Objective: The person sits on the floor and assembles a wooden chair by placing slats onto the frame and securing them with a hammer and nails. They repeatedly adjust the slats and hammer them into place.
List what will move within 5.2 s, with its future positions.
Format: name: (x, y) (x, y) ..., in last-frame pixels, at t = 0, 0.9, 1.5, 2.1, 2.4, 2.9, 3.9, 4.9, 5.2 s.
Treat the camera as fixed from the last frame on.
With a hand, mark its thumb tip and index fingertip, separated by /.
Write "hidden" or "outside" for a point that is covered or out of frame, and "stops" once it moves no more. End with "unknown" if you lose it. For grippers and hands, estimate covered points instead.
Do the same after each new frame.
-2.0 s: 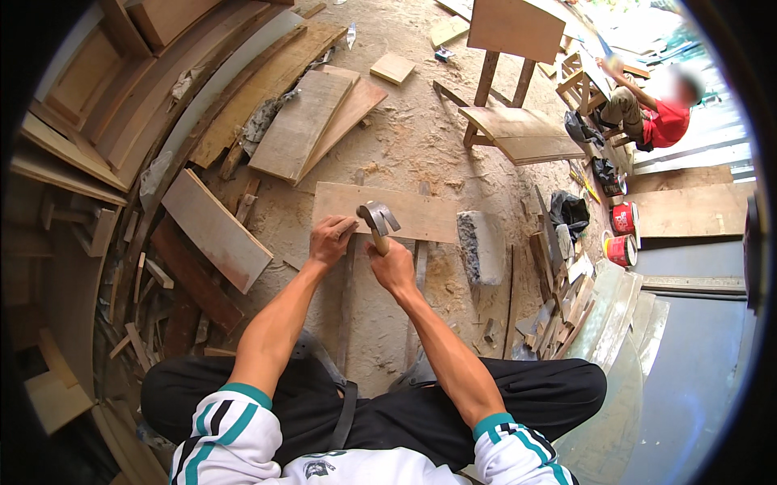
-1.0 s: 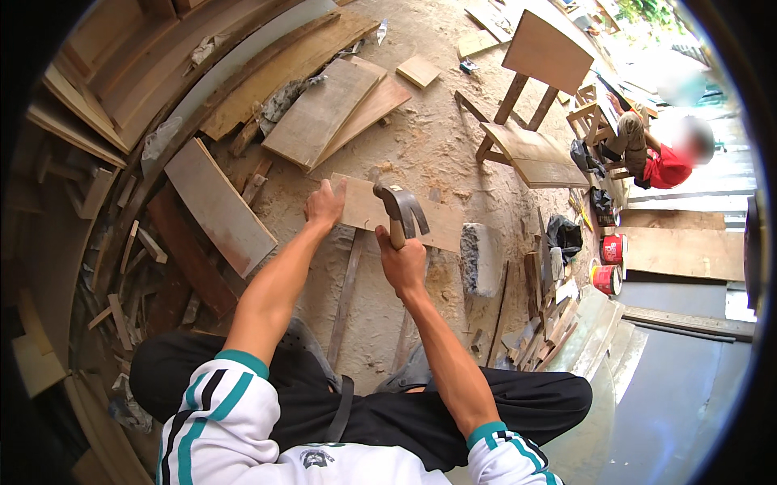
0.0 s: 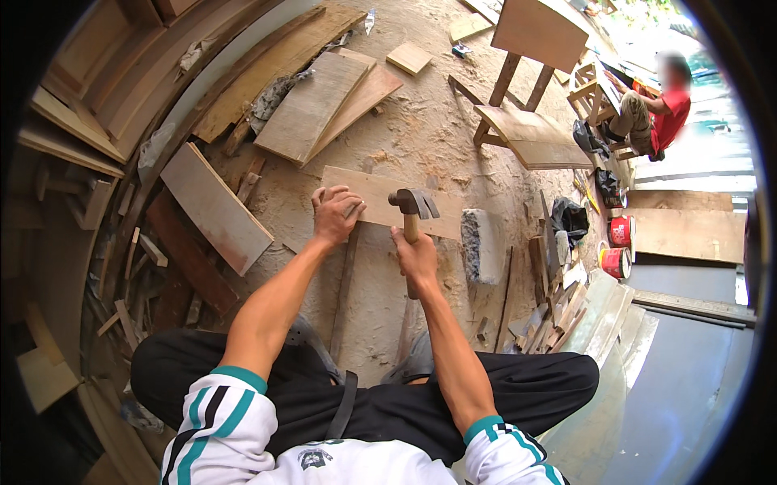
claw hammer with wooden handle: (412, 222) (380, 230) (391, 221) (414, 224) (394, 225) (412, 225) (386, 223) (382, 229) (393, 232)
left hand: (364, 207)/(361, 205) (363, 219)/(365, 213) (359, 217)/(361, 212) (343, 170)/(327, 179) stops
right hand: (394, 230)/(398, 243) (368, 241)/(375, 244) (374, 231)/(381, 236) (382, 226)/(387, 227) (378, 237)/(385, 240) (377, 225)/(383, 223) (378, 241)/(382, 244) stops

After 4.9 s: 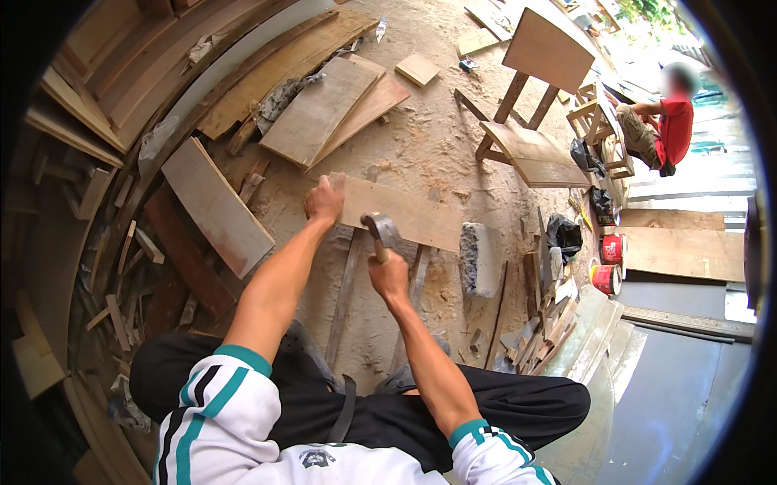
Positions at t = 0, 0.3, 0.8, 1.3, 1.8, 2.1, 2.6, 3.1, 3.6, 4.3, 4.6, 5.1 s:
claw hammer with wooden handle: (380, 239) (391, 242) (390, 231) (386, 244) (379, 242) (378, 241) (380, 241) (400, 242) (477, 241) (444, 257) (449, 248) (486, 253)
left hand: (343, 176)/(327, 186) (339, 175)/(322, 185) (339, 176)/(322, 182) (339, 176)/(323, 184) (342, 176)/(326, 183) (342, 172)/(326, 181) (335, 170)/(319, 181) (349, 202)/(340, 173) (372, 235)/(374, 202) (400, 222)/(400, 191) unknown
right hand: (376, 248)/(382, 251) (376, 248)/(380, 253) (375, 245)/(379, 249) (375, 259)/(380, 262) (374, 261)/(376, 263) (374, 255)/(376, 257) (381, 256)/(381, 255) (406, 261)/(407, 258) (462, 253)/(464, 253) (432, 264)/(432, 268) (435, 255)/(435, 260) (471, 259)/(472, 262)

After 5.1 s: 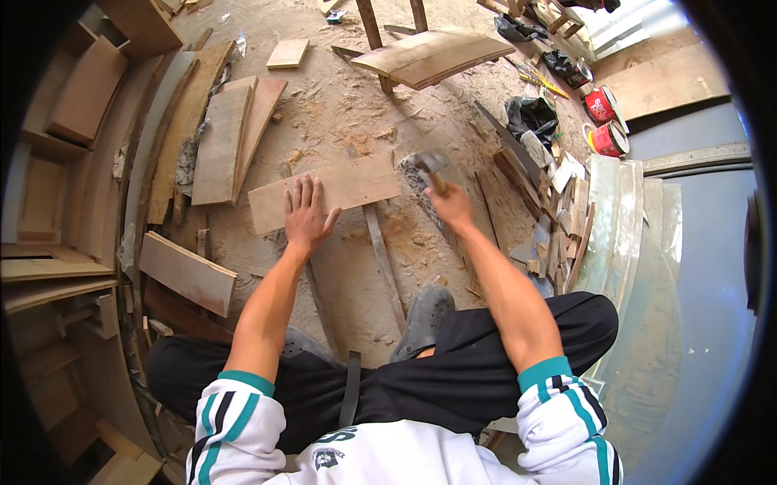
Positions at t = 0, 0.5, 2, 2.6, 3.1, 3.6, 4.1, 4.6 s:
claw hammer with wooden handle: (436, 179) (472, 179) (475, 210) stops
plywood slat on two wooden rails: (333, 192) (323, 195) (317, 177) (269, 128) (309, 76) (497, 106) (487, 119) (476, 118)
left hand: (337, 208)/(316, 179) (311, 252)/(287, 223) (303, 220)/(286, 212) (267, 182)/(246, 170) (310, 147)/(276, 133) (512, 177)/(485, 149) (500, 176)/(479, 155) (496, 173)/(472, 153)
right hand: (427, 192)/(434, 193) (472, 193)/(481, 191) (364, 213)/(381, 201) (327, 157)/(341, 140) (380, 112)/(395, 94) (545, 129)/(553, 127) (529, 139)/(535, 138) (521, 133)/(526, 132)

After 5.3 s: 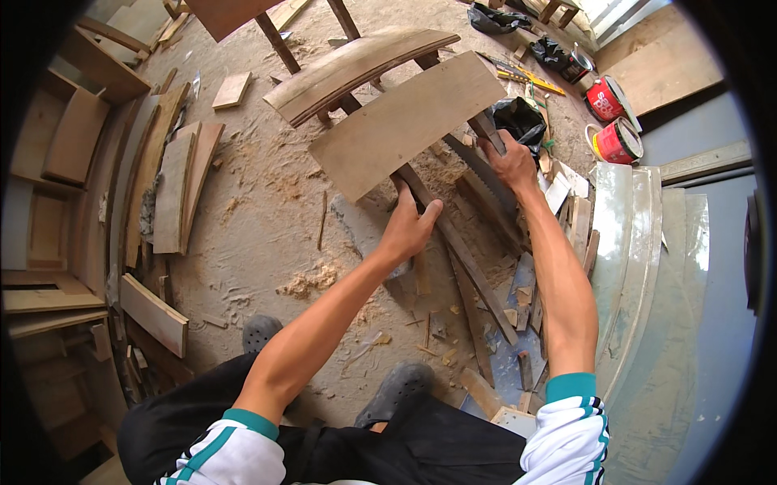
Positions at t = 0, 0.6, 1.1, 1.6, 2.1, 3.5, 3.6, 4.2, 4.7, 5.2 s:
plywood slat on two wooden rails: (413, 130) (412, 114) (409, 104) (402, 103) (390, 107) (407, 107) (402, 105) (404, 106) (403, 102) (399, 98)
partly built wooden chair: (338, 51) (338, 51) (338, 51) (338, 51) (338, 51) (318, 46) (315, 44) stops
left hand: (439, 201)/(416, 182) (452, 179)/(432, 173) (456, 162)/(440, 158) (444, 165)/(426, 159) (430, 167)/(418, 157) (291, 95)/(331, 81) (276, 94)/(327, 79) (296, 89)/(337, 82) (300, 98)/(340, 86) (290, 91)/(334, 79)
right hand: (481, 141)/(494, 138) (489, 123)/(506, 122) (490, 109)/(510, 107) (483, 111)/(503, 115) (433, 134)/(471, 126) (448, 202)/(456, 175) (446, 202)/(455, 174) (443, 211)/(455, 179) (456, 207)/(457, 175) (439, 183)/(474, 176)

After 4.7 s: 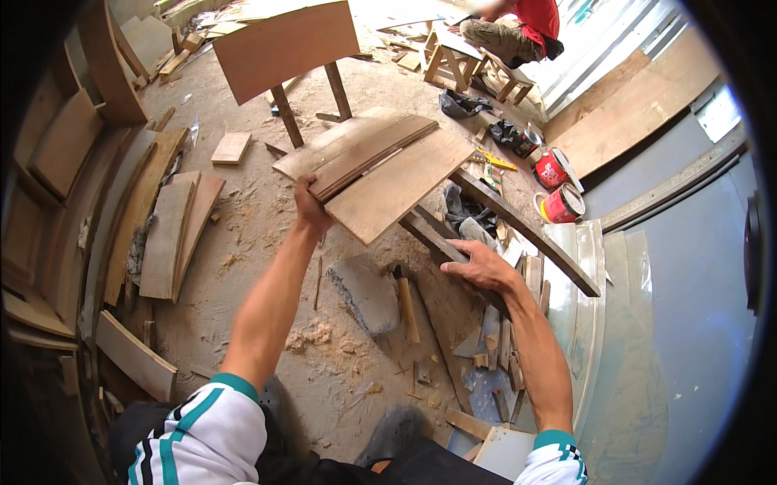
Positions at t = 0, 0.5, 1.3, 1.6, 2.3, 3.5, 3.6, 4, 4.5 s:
plywood slat on two wooden rails: (403, 186) (402, 183) (414, 188) (415, 205) stops
partly built wooden chair: (331, 121) (330, 122) (327, 137) (329, 142) (330, 143) (346, 147) (347, 148) (351, 147) (369, 153)
left hand: (315, 171)/(345, 164) (308, 164)/(342, 157) (321, 181)/(353, 167) (328, 197)/(359, 186) (331, 195)/(363, 191) (322, 196)/(355, 186) (323, 196)/(355, 187) (324, 197)/(357, 187) (305, 201)/(285, 215)
right hand: (443, 269)/(441, 245) (432, 251)/(456, 245) (466, 250)/(487, 242) (462, 270)/(483, 262) (453, 278)/(469, 267) (440, 281)/(456, 275) (441, 281)/(457, 276) (442, 279)/(458, 271) (438, 279)/(451, 266)

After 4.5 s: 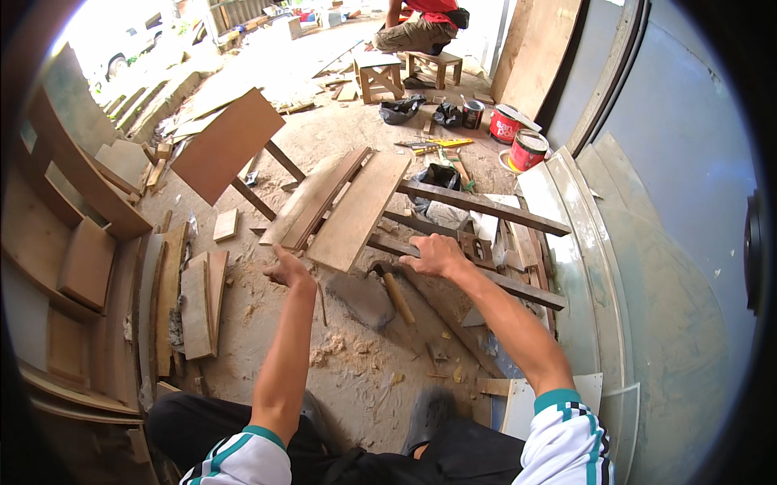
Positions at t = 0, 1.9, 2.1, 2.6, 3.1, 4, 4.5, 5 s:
plywood slat on two wooden rails: (363, 212) (388, 227) (384, 225) (366, 214) (416, 214) (91, 237) (173, 311) (269, 307)
left hand: (280, 241)/(274, 258) (363, 254)/(341, 228) (339, 250)/(318, 232) (314, 231)/(303, 219) (316, 230)/(306, 222) (99, 290)/(113, 280) (175, 357)/(188, 350) (272, 352)/(265, 343)
right hand: (404, 261)/(416, 247) (428, 279)/(435, 262) (424, 276)/(432, 259) (408, 267)/(416, 253) (454, 268)/(467, 258) (169, 320)/(159, 288) (256, 330)/(266, 331) (326, 362)/(339, 354)

